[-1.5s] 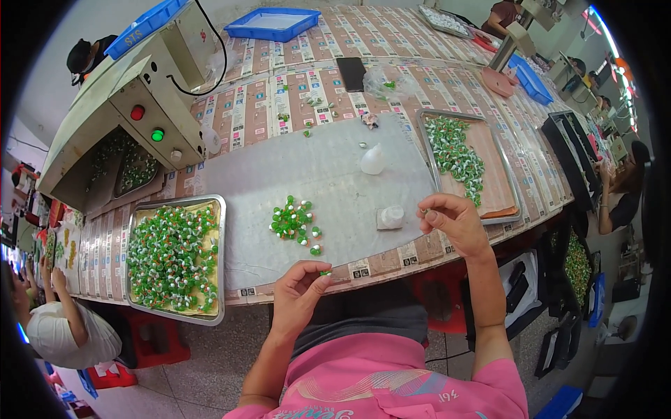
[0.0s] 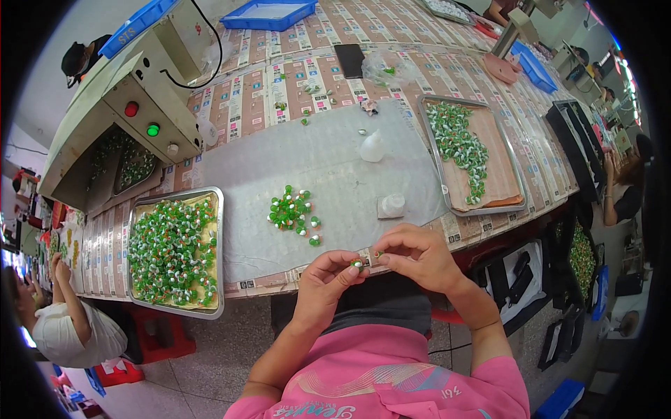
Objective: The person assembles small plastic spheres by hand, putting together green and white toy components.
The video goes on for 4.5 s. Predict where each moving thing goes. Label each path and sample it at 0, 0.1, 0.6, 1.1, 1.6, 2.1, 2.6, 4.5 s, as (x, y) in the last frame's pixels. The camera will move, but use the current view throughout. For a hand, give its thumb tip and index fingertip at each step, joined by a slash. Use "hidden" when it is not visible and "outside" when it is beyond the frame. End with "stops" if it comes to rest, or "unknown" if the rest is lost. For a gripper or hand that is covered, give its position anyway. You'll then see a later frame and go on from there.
green and white toy bead: (358, 264) (360, 263) (366, 266) (373, 271) (204, 255) hidden hidden hidden
small green toy cap: (377, 255) (373, 258) (374, 262) (377, 268) hidden hidden hidden hidden
green and white toy bead: hidden hidden hidden hidden hidden hidden (281, 226) (369, 264)
small green toy cap: hidden hidden hidden hidden hidden (459, 170) (427, 234) (379, 258)
left hand: (354, 269)/(355, 257) (356, 268)/(357, 257) (363, 271)/(364, 259) (368, 277)/(368, 267) (204, 266)/(200, 257) (183, 276)/(173, 264) (281, 235)/(279, 219) (367, 268)/(367, 256)
right hand: (385, 260)/(379, 250) (380, 265)/(374, 253) (381, 268)/(375, 257) (382, 273)/(379, 263) (468, 183)/(466, 172) (463, 177)/(461, 168) (432, 234)/(425, 227) (386, 265)/(383, 255)

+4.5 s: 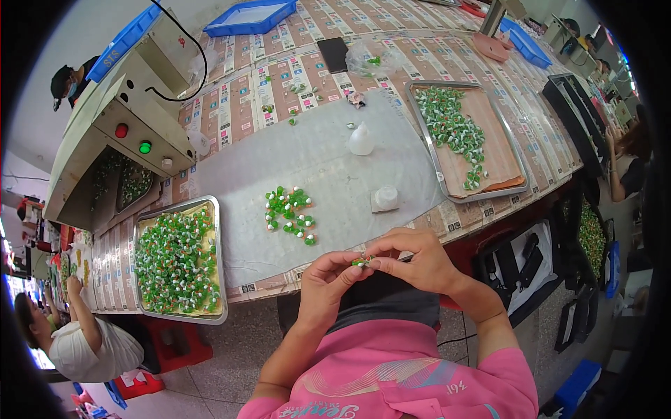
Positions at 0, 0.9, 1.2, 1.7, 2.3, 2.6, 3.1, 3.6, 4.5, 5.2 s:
green and white toy bead: (360, 263) (364, 263) (187, 268) hidden hidden hidden hidden hidden hidden hidden
green and white toy bead: hidden hidden hidden hidden (284, 222) (292, 225) (315, 257) (338, 257) (359, 263) (356, 267)
small green toy cap: hidden hidden hidden (454, 166) (433, 205) (423, 193) (389, 191) (384, 204) (366, 259) (363, 265)
left hand: (357, 268)/(358, 255) (359, 270)/(359, 258) (192, 275)/(188, 268) (196, 279)/(187, 270) (286, 242)/(286, 227) (289, 237)/(291, 227) (321, 264)/(318, 252) (338, 262)/(338, 248) (359, 267)/(357, 257) (357, 275)/(356, 261)
right hand: (374, 265)/(371, 254) (387, 257)/(383, 246) (475, 171)/(474, 164) (460, 168)/(458, 161) (435, 216)/(432, 205) (427, 199)/(423, 187) (396, 195)/(390, 186) (395, 210)/(389, 200) (374, 263)/(368, 252) (371, 271)/(367, 258)

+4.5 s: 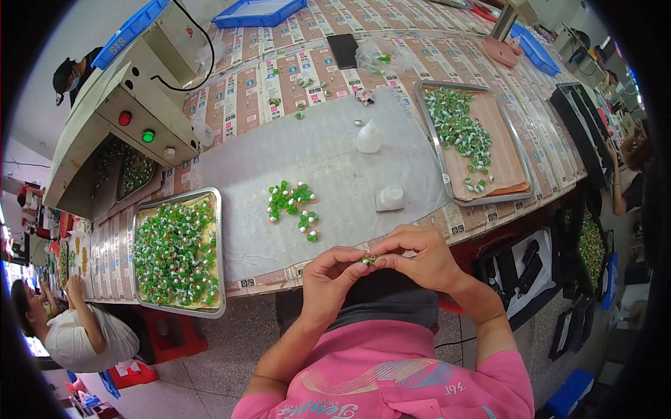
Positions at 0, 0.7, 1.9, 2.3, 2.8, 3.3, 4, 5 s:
green and white toy bead: (365, 261) (361, 265) (180, 263) hidden hidden hidden hidden hidden
green and white toy bead: hidden hidden hidden hidden (283, 215) (308, 245) (333, 273) (362, 264)
small green toy cap: hidden hidden (492, 170) (485, 178) (449, 223) (427, 205) (397, 190) (370, 260)
left hand: (364, 266)/(363, 255) (362, 274)/(362, 259) (181, 265)/(176, 261) (239, 249)/(234, 237) (282, 226)/(281, 209) (304, 252)/(305, 242) (333, 278)/(342, 260) (360, 269)/(361, 256)
right hand: (380, 262)/(375, 251) (377, 270)/(374, 256) (495, 174)/(493, 167) (489, 183)/(487, 174) (452, 230)/(450, 213) (431, 213)/(425, 202) (406, 196)/(400, 185) (380, 268)/(374, 254)

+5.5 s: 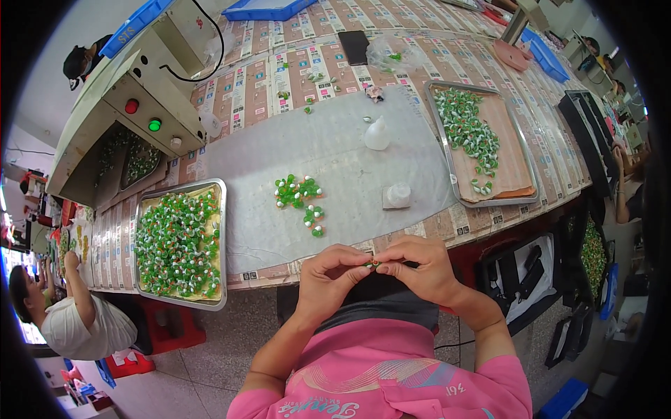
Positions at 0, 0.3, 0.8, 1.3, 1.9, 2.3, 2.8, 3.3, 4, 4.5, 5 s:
green and white toy bead: (370, 265) (367, 263) (212, 235) hidden hidden hidden hidden hidden hidden hidden hidden
green and white toy bead: hidden hidden hidden hidden (285, 203) (293, 234) (350, 251) (375, 251) (379, 258) (349, 245) (173, 258)
small green toy cap: hidden hidden hidden (489, 166) (454, 207) (415, 188) (405, 202) (386, 249) (385, 256) (352, 245) hidden
left hand: (366, 270)/(367, 258) (366, 271)/(367, 254) (216, 245)/(212, 236) (191, 254)/(182, 244) (285, 210)/(286, 199) (295, 240)/(293, 228) (348, 255)/(348, 242) (370, 258)/(370, 244) (376, 265)/(376, 254) (336, 252)/(338, 243) (175, 264)/(169, 256)
right hand: (381, 269)/(379, 256) (381, 269)/(379, 251) (483, 183)/(484, 171) (492, 171)/(492, 161) (460, 213)/(458, 202) (423, 195)/(421, 184) (415, 211)/(409, 199) (394, 256)/(391, 244) (391, 263)/(388, 250) (415, 246)/(411, 230) (487, 167)/(485, 161)

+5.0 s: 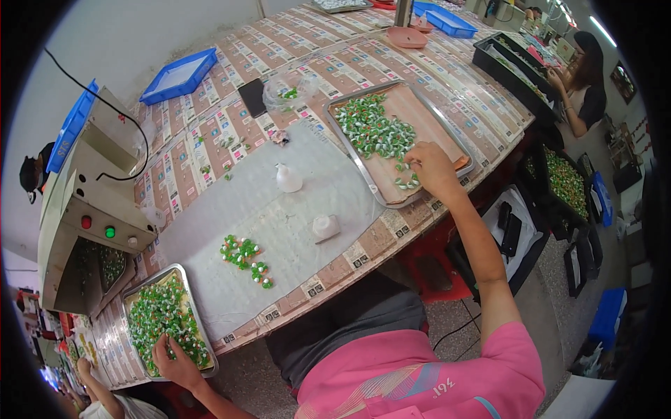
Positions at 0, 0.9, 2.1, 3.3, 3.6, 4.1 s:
green and white toy bead: hidden (247, 262) (298, 299) (318, 299) (321, 295) (175, 329)
small green toy cap: (406, 162) (383, 217) (322, 227) (321, 297) (324, 293) hidden
left hand: (169, 342)/(162, 336) (252, 270)/(248, 258) (297, 305)/(296, 293) (317, 304)/(313, 295) (321, 301)/(317, 291) (178, 335)/(174, 330)
right hand: (415, 164)/(410, 159) (393, 216)/(385, 207) (334, 230)/(325, 224) (328, 299)/(319, 291) (332, 292)/(323, 284) (420, 169)/(419, 162)

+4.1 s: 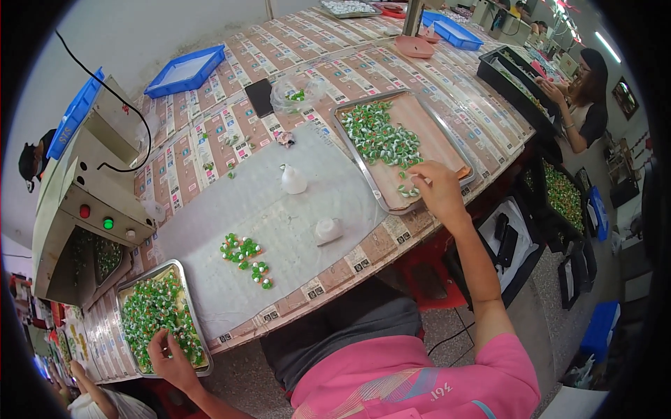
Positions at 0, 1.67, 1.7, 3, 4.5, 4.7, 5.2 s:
green and white toy bead: hidden (254, 306) (257, 306) (312, 301) hidden hidden hidden
small green toy cap: (410, 175) (318, 235) (318, 237) (315, 298) hidden hidden hidden
small green toy cap: hidden hidden hidden hidden (360, 242) (350, 242) (321, 232)
left hand: (169, 339)/(165, 334) (257, 309)/(249, 301) (261, 309)/(253, 301) (314, 307)/(308, 300) (252, 290)/(249, 281) (259, 288)/(257, 281) (251, 298)/(247, 288)
right hand: (414, 179)/(413, 172) (331, 239)/(322, 232) (332, 242)/(323, 233) (324, 302)/(316, 293) (367, 246)/(363, 235) (357, 247)/(351, 237) (330, 233)/(324, 227)

